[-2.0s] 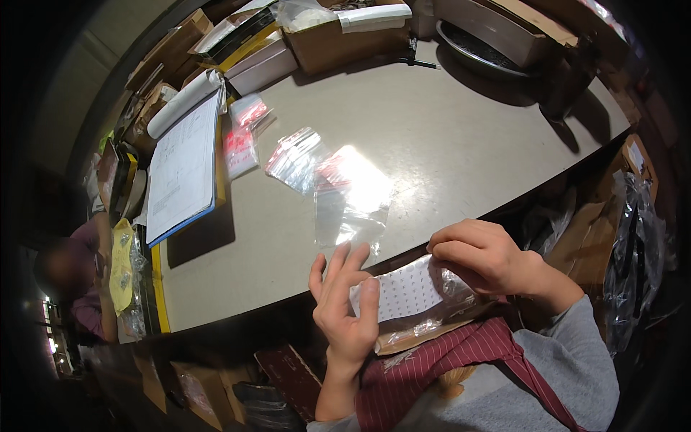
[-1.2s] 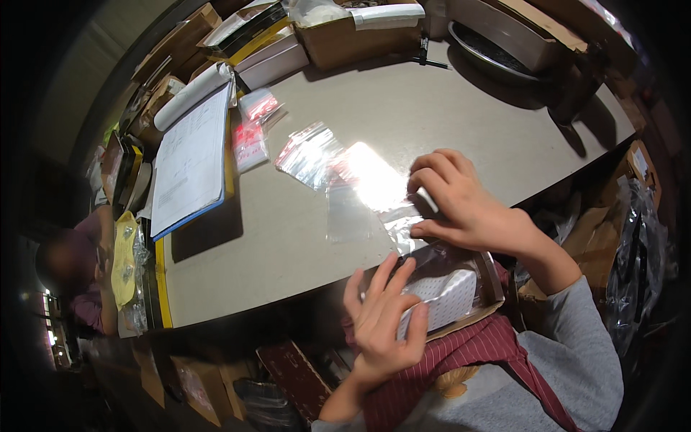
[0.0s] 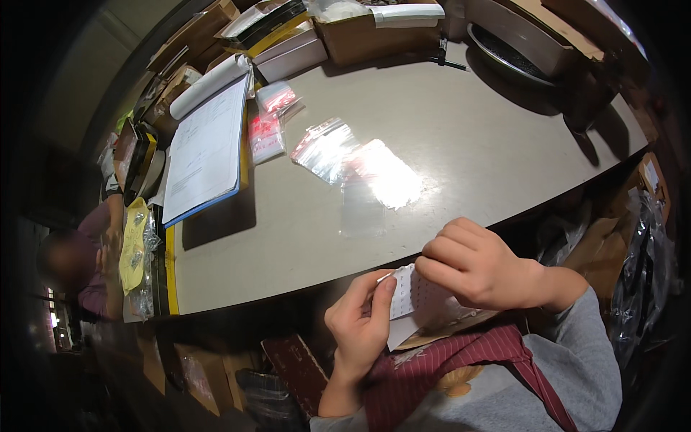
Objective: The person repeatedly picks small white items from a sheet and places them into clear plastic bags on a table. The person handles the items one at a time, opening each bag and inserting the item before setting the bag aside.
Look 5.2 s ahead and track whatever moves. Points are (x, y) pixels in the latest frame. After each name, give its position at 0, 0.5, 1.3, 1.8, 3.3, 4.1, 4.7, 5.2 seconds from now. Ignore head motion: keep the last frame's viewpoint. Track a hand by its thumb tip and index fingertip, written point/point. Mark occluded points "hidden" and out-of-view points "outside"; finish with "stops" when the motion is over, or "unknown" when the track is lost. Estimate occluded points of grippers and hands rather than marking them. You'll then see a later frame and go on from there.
white sticker sheet: (412, 294) (424, 288) (440, 278) (439, 283) (442, 285) (427, 306) (444, 303) (444, 293)
clear zip bag: (364, 205) (400, 220) (409, 216) (405, 217) (410, 217) (465, 267) hidden hidden
clear zip bag: hidden hidden hidden hidden hidden (402, 208) (412, 222) (419, 218)
left hand: (388, 280)/(385, 273) (422, 273)/(419, 262) (432, 278)/(431, 273) (427, 281)/(427, 277) (429, 283)/(429, 277) (410, 293)/(404, 290) (430, 296)/(428, 287) (431, 292)/(428, 292)
right hand: (443, 277)/(433, 267) (425, 204)/(422, 202) (416, 188)/(431, 179) (420, 180)/(426, 173) (426, 180)/(438, 169) (470, 236)/(477, 230) (423, 204)/(423, 187) (423, 179)/(433, 162)

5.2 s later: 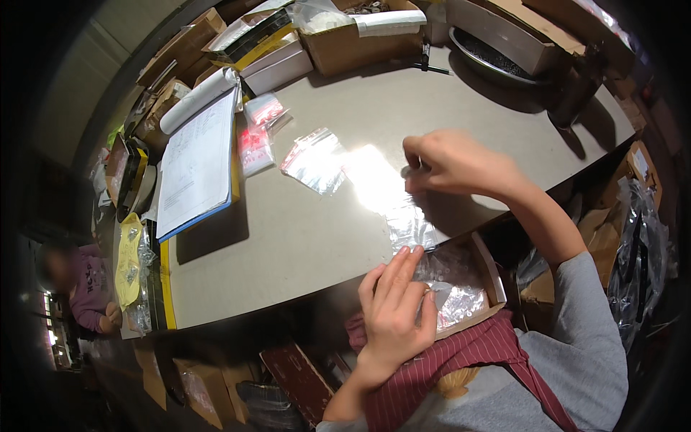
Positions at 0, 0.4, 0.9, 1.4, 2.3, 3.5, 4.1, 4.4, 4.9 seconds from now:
white sticker sheet: (438, 294) (436, 295) (436, 304) (425, 299) hidden (422, 281) (425, 282) hidden hidden
clear zip bag: (410, 221) (410, 224) (438, 216) hidden hidden hidden hidden hidden hidden
clear zip bag: hidden hidden (397, 231) (397, 231) (389, 231) (403, 225) (404, 224) (412, 227) (411, 230)
clear zip bag: hidden hidden hidden hidden hidden (391, 237) (389, 240) (381, 246) (377, 248)
left hand: (426, 294)/(423, 294) (428, 293)/(424, 292) (417, 293)/(413, 289) (390, 287)/(392, 280) (408, 286)/(407, 278) (417, 287)/(414, 287) (422, 288)/(419, 285) (407, 293)/(402, 274) (402, 293)/(398, 291)
right hand: (413, 184)/(422, 166) (415, 196)/(407, 182) (451, 198)/(442, 211) (445, 276)/(438, 256) (411, 216)/(413, 202) (405, 211)/(417, 203) (409, 217)/(427, 208) (416, 221)/(431, 210) (411, 218)/(406, 202)

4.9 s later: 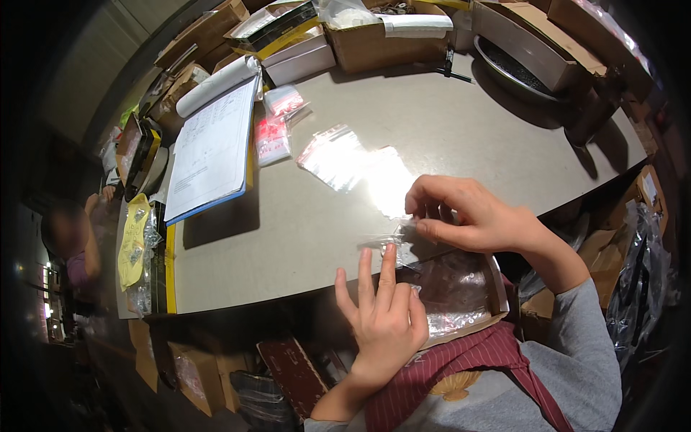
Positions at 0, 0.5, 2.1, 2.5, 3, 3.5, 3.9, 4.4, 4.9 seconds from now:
white sticker sheet: hidden hidden (432, 306) (336, 324) (333, 317) (345, 312) (384, 288) (401, 311) (417, 285)
clear zip bag: (423, 234) (424, 219) hidden hidden hidden hidden hidden hidden hidden
clear zip bag: (387, 249) (385, 247) (445, 274) hidden hidden hidden hidden hidden hidden
left hand: (407, 297)/(403, 294) (410, 295)/(406, 290) (397, 324)/(393, 319) (258, 320)/(281, 318) (271, 316)/(283, 303) (279, 314)/(293, 305) (336, 305)/(337, 297) (374, 286)/(375, 269) (371, 269)/(376, 263)
right hand: (424, 223)/(420, 206) (426, 274)/(411, 251) (466, 272)/(458, 256) (481, 284)/(464, 270) (446, 314)/(432, 297) (447, 308)/(436, 295) (421, 271)/(410, 235) (407, 290)/(395, 269) (403, 178)/(406, 174)

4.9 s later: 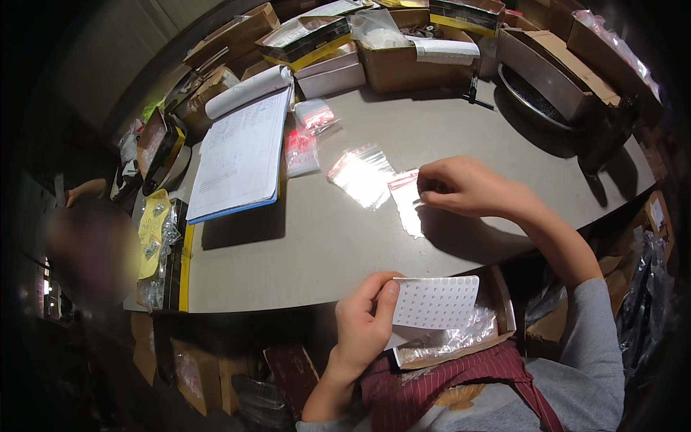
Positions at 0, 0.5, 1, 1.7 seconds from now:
left hand: (392, 285)/(396, 280) (385, 279)/(390, 275) (389, 280)/(393, 276) (377, 280)/(383, 274)
right hand: (426, 201)/(428, 196) (399, 172)/(397, 158) (382, 159)/(390, 138) (374, 148)/(375, 138)

